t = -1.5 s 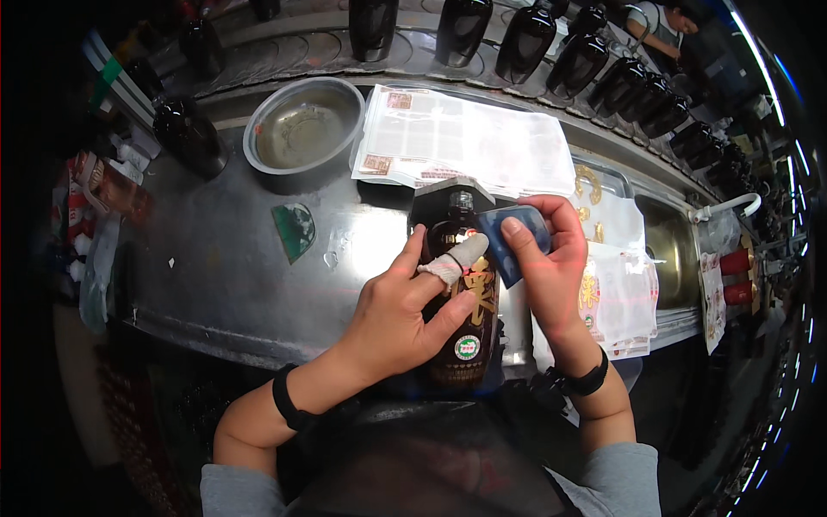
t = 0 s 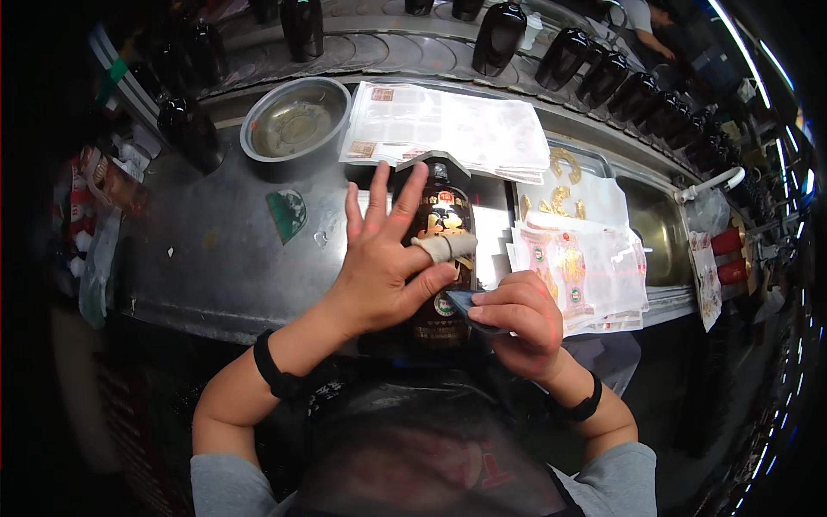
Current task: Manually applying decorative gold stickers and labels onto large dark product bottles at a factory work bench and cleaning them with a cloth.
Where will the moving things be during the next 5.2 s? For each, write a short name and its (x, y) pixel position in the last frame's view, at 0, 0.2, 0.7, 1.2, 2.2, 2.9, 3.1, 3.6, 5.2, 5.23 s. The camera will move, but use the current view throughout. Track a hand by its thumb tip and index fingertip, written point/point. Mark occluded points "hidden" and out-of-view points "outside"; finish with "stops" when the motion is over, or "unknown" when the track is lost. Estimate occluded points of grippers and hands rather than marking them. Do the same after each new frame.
blue squeegee card: (473, 310) (475, 303) (478, 320) (406, 326) (503, 264) (496, 232) (497, 219) (499, 240) (501, 219) (502, 218)
left hand: (454, 272)/(460, 240) (434, 246)/(443, 220) (419, 275)/(432, 242) (374, 274)/(385, 243) (457, 275)/(421, 226) (451, 279)/(408, 218) (447, 281)/(388, 217) (453, 253)/(441, 195) (441, 245)/(448, 211) (440, 247)/(447, 213)
right hand: (484, 323)/(478, 310) (486, 316)/(480, 299) (481, 322)/(478, 305) (428, 338)/(410, 325) (499, 249)/(512, 247) (492, 215)/(502, 218) (491, 202)/(502, 202) (496, 224)/(507, 222) (493, 211)/(506, 193) (493, 210)/(506, 194)

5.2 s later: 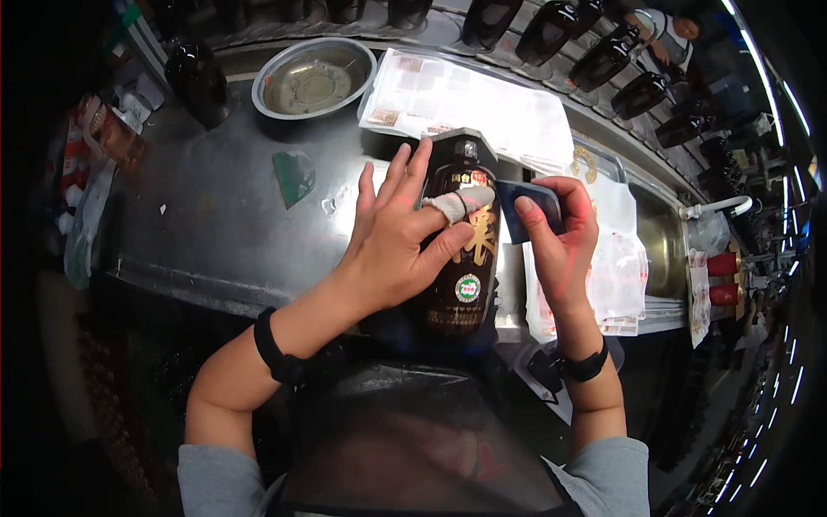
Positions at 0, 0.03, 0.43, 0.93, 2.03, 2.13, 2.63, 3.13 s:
blue squeegee card: (527, 209) (527, 209) (528, 217) (527, 226) (434, 332) (436, 347) (519, 306) (538, 281)
left hand: (464, 229)/(473, 194) (462, 231)/(472, 195) (448, 286)/(462, 249) (471, 290)/(478, 257) (391, 299)/(391, 246) (403, 305)/(400, 249) (443, 338)/(406, 236) (445, 329)/(452, 276)
right hand: (520, 200)/(534, 184) (520, 200)/(535, 185) (512, 215)/(527, 201) (511, 228)/(527, 214) (436, 368)/(422, 361) (441, 375)/(429, 368) (510, 296)/(525, 286) (540, 264)/(546, 257)

